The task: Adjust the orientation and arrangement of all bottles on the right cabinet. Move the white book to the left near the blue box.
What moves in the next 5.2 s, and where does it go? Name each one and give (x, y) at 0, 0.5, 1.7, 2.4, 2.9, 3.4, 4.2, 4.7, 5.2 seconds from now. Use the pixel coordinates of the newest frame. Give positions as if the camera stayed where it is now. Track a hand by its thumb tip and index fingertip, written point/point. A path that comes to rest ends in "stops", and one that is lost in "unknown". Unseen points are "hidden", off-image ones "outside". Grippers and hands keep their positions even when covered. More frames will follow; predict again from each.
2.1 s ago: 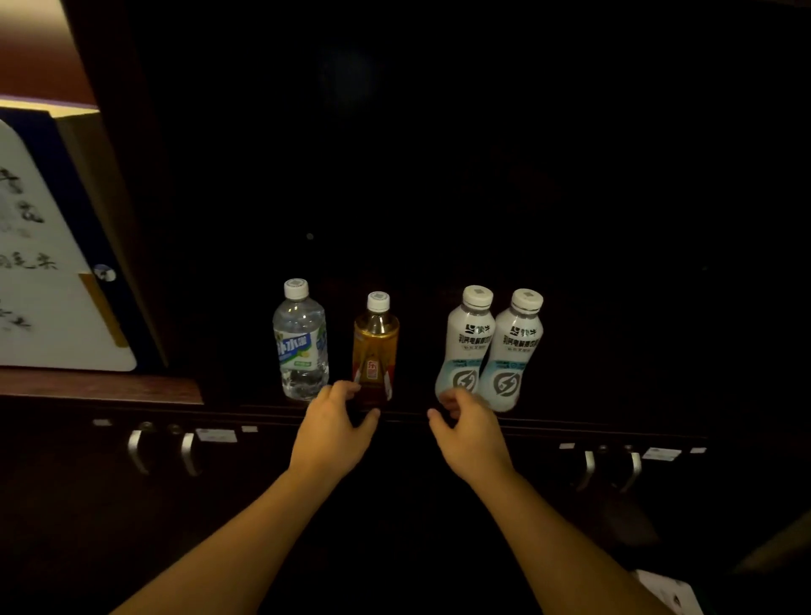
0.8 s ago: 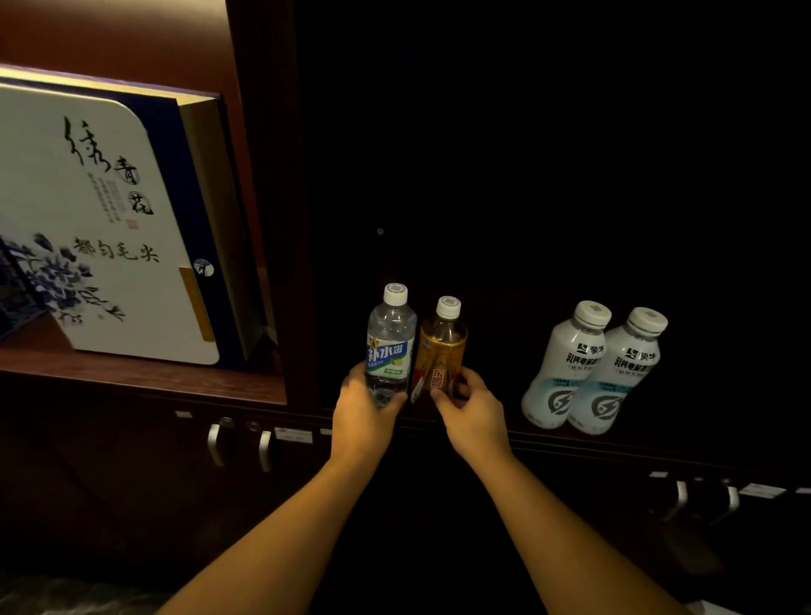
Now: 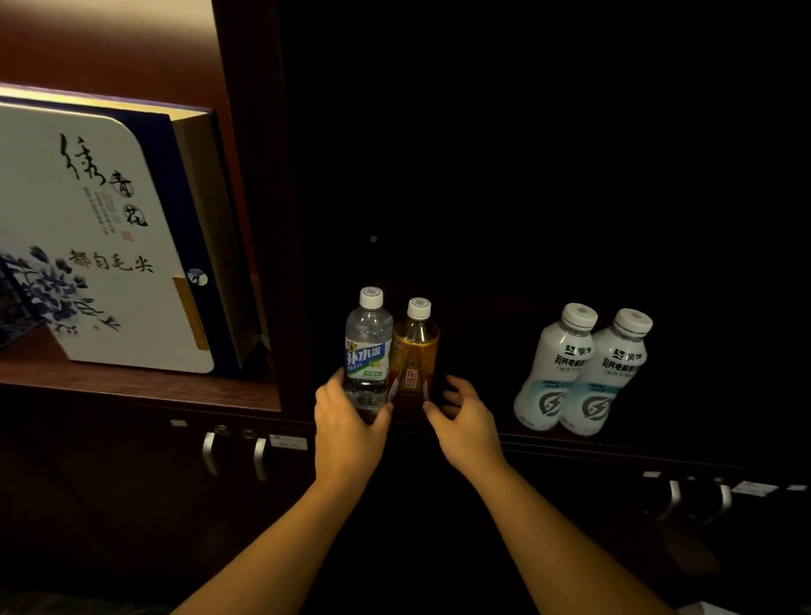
white and teal drink bottle: (555, 368) (555, 368) (539, 364) (485, 357) (468, 354) (461, 351) stops
white and teal drink bottle: (607, 373) (607, 373) (586, 369) (530, 360) (513, 357) (507, 356) (501, 372) stops
left hand: (391, 406)/(344, 369) (516, 438)/(492, 395) (543, 414)/(515, 375) (490, 410)/(464, 372) (469, 409)/(458, 409) (462, 408)/(453, 413) (454, 416)/(438, 400) (295, 439)/(274, 419) (93, 387)/(59, 370)
right hand: (425, 401)/(448, 373) (550, 432)/(563, 417) (557, 419)/(580, 398) (504, 411)/(528, 391) (487, 410)/(511, 389) (483, 409)/(507, 387) (489, 404)/(504, 385) (370, 411)/(375, 395) (211, 377)/(226, 360)

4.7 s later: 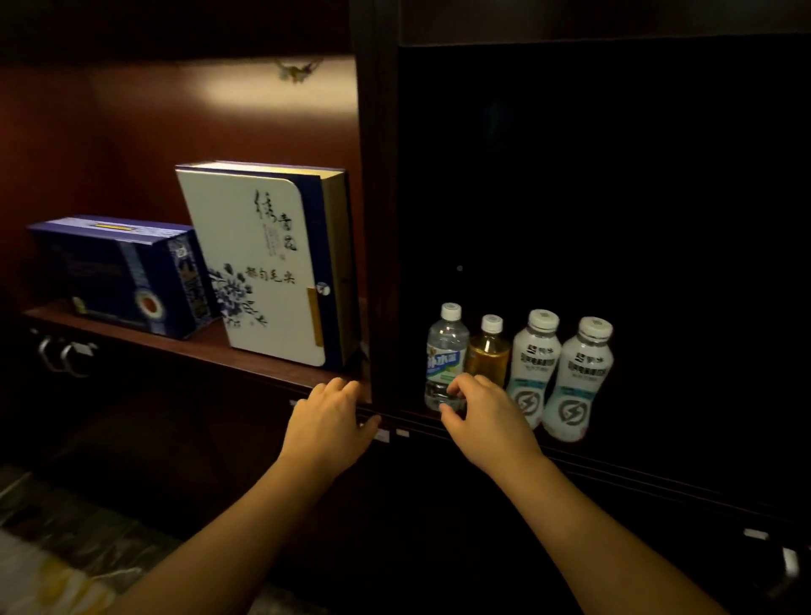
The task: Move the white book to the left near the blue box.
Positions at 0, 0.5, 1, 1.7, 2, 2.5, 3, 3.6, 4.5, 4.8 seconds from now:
white book with blue floral cover: (269, 266) (269, 266) (269, 266) (290, 260) (289, 260) (290, 260) (270, 258) (277, 263) (289, 267) (276, 263)
left hand: (382, 415)/(368, 398) (251, 360)/(233, 347) (230, 347)/(207, 320) (256, 341)/(230, 329) (255, 340)/(226, 328) (246, 336)/(226, 326) (228, 331)/(201, 321) (183, 315)/(176, 312) (139, 259)/(189, 222) (145, 258)/(194, 222)
right hand: (443, 402)/(449, 390) (327, 362)/(338, 351) (303, 363)/(338, 343) (316, 349)/(349, 342) (316, 348)/(347, 343) (312, 349)/(339, 341) (295, 347)/(320, 336) (281, 342)/(310, 334) (287, 342)/(325, 327) (279, 338)/(309, 322)

